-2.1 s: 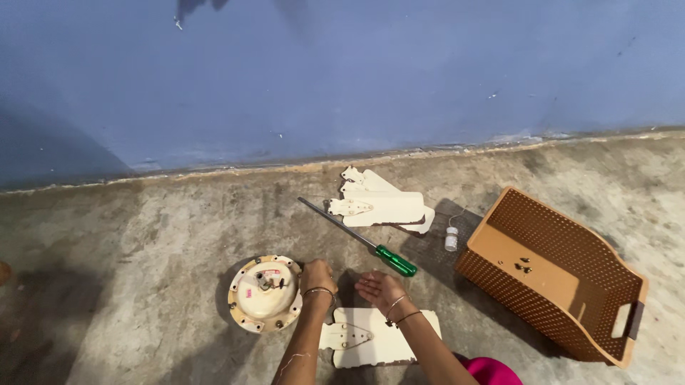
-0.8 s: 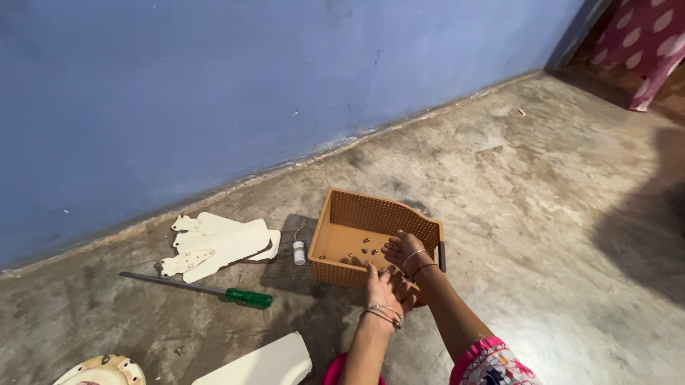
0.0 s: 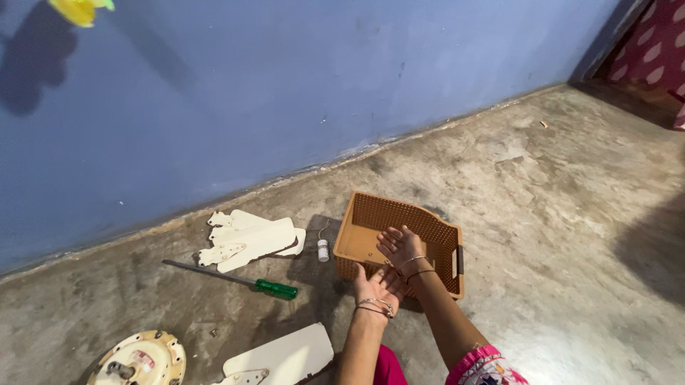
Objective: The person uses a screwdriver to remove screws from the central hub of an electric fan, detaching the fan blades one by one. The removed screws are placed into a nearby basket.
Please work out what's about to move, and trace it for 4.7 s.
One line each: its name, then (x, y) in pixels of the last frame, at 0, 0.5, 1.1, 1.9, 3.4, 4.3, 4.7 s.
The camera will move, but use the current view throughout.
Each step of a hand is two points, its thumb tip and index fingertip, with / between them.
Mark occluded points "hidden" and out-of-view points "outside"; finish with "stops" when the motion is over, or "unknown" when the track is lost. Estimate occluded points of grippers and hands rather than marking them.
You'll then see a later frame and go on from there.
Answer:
small dark screw: (211, 334) (211, 334) (211, 334) hidden hidden (379, 280) (392, 270)
left hand: (353, 265)/(389, 265) (304, 287)/(335, 280) (211, 334)/(239, 324) (172, 353)/(201, 342) (255, 326)/(278, 319) (337, 273)/(367, 269) (349, 260)/(381, 267)
right hand: (404, 225)/(387, 228) (354, 253)/(336, 257) (244, 299)/(228, 310) (208, 345)/(192, 338) (297, 317)/(285, 307) (394, 266)/(377, 268) (411, 258)/(392, 262)

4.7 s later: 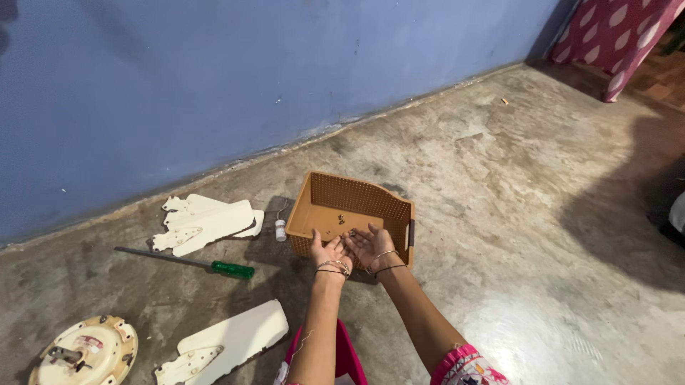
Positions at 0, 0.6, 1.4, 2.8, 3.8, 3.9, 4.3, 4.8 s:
round cream fan motor hub: (84, 355) (84, 355) (84, 355) (96, 360) (104, 359) (106, 358) (104, 361) (100, 357)
left hand: (312, 228)/(344, 234) (288, 231)/(324, 229) (187, 286)/(226, 269) (118, 366)/(44, 347) (99, 342)/(83, 328) (102, 341)/(82, 328) (107, 345)/(67, 332) (108, 340)/(96, 333)
right hand: (370, 223)/(353, 228) (364, 224)/(339, 220) (260, 257)/(235, 261) (155, 346)/(157, 328) (140, 346)/(131, 322) (152, 360)/(141, 333) (148, 355)/(132, 331) (152, 352)/(135, 325)

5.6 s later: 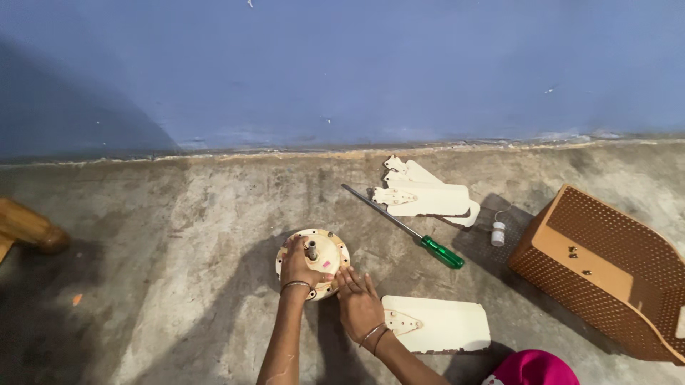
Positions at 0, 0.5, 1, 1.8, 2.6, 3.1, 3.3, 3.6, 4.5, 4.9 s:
left hand: (330, 279)/(305, 236) (330, 283)/(313, 236) (323, 289)/(320, 240) (313, 245)/(316, 237) (315, 276)/(328, 232) (327, 276)/(324, 229) (328, 275)/(324, 229) (329, 278)/(323, 233) (330, 277)/(303, 276) (327, 271)/(314, 288)
right hand: (341, 296)/(339, 272) (342, 291)/(344, 261) (352, 275)/(345, 248) (354, 268)/(347, 242) (333, 281)/(342, 246) (347, 272)/(341, 242) (353, 278)/(347, 250) (351, 260)/(340, 235) (345, 294)/(344, 271) (345, 281)/(356, 271)

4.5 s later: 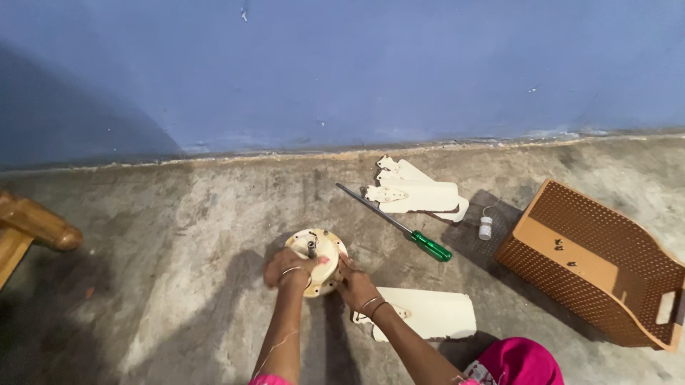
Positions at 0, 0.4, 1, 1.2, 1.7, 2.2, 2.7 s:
left hand: (322, 267)/(297, 267) (318, 261)/(307, 278) (318, 258)/(307, 283) (318, 257)/(309, 286) (330, 292)/(327, 304) (368, 313)/(359, 304) (371, 302)/(368, 296)
right hand: (336, 282)/(335, 261) (336, 271)/(347, 261) (339, 267)/(347, 277) (339, 271)/(348, 275) (390, 329)/(384, 275) (410, 326)/(400, 280) (400, 314)/(399, 289)

